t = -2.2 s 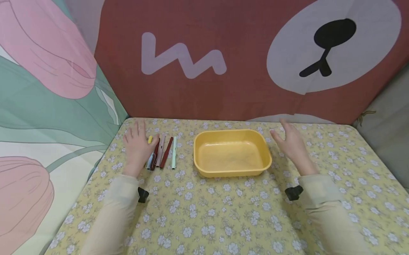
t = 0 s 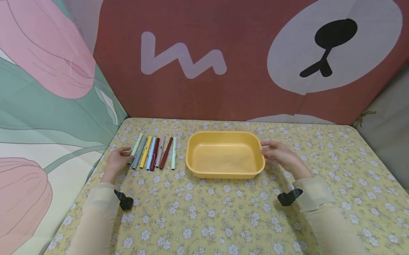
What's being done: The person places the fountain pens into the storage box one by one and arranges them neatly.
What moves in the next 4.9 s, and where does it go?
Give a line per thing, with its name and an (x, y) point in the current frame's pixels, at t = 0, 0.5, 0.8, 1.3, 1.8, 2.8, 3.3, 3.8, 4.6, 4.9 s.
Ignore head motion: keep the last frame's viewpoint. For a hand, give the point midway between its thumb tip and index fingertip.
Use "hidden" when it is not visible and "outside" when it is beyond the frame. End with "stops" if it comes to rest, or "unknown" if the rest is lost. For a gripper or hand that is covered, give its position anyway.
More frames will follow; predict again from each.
pale mint fountain pen: (135, 148) (135, 148) (135, 145) (141, 135) (165, 129) (211, 138) (220, 142) (228, 148) (233, 152) (235, 153)
left hand: (133, 153) (133, 154) (133, 152) (142, 140) (166, 136) (211, 142) (221, 147) (228, 153) (235, 157) (238, 158)
right hand: (262, 148) (257, 149) (256, 149) stops

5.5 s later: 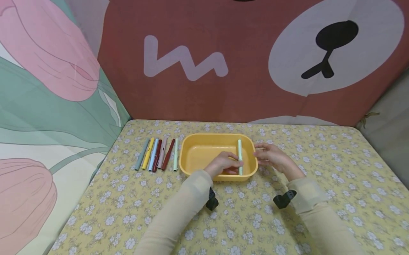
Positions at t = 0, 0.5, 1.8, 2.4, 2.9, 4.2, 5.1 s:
left hand: (244, 163) (244, 166) (238, 163) (202, 145) (161, 139) (142, 155) (139, 153)

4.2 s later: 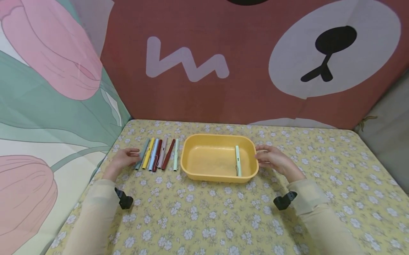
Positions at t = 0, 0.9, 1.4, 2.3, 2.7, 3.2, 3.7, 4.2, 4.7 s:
gray-green fountain pen: (142, 154) (139, 151) (147, 139) (184, 136) (196, 138) (209, 143) (220, 149) (226, 152) (230, 156)
left hand: (142, 154) (139, 153) (147, 141) (184, 139) (196, 141) (210, 146) (222, 151) (228, 156) (233, 160)

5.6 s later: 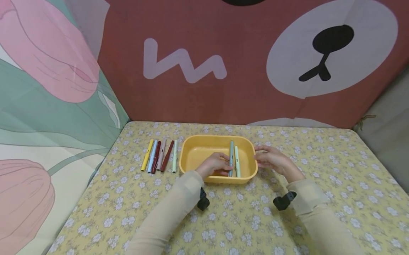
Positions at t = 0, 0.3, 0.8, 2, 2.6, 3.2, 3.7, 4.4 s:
left hand: (234, 165) (234, 166) (235, 167) (226, 155) (195, 146) (164, 143) (150, 145) (145, 155)

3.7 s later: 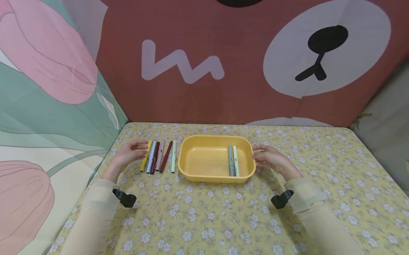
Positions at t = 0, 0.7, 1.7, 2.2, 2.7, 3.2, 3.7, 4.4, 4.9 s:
yellow fountain pen: (146, 156) (146, 156) (146, 156) (147, 157) (146, 158) (143, 153) (151, 144) (177, 142) (192, 142)
left hand: (148, 146) (144, 155) (146, 158) (147, 159) (146, 159) (143, 154) (151, 145) (177, 144) (193, 145)

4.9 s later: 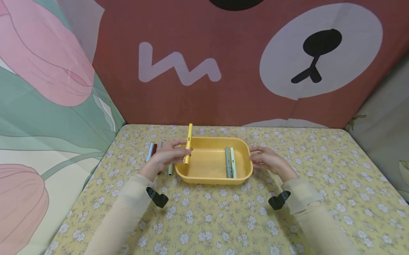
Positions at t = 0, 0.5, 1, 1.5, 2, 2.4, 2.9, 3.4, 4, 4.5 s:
yellow fountain pen: (189, 144) (201, 147) (211, 151) (215, 154) (221, 159) (222, 160) (224, 161) (225, 163) (222, 164) (221, 163)
left hand: (191, 147) (202, 150) (213, 154) (218, 156) (224, 164) (225, 166) (226, 166) (227, 167) (222, 167) (219, 159)

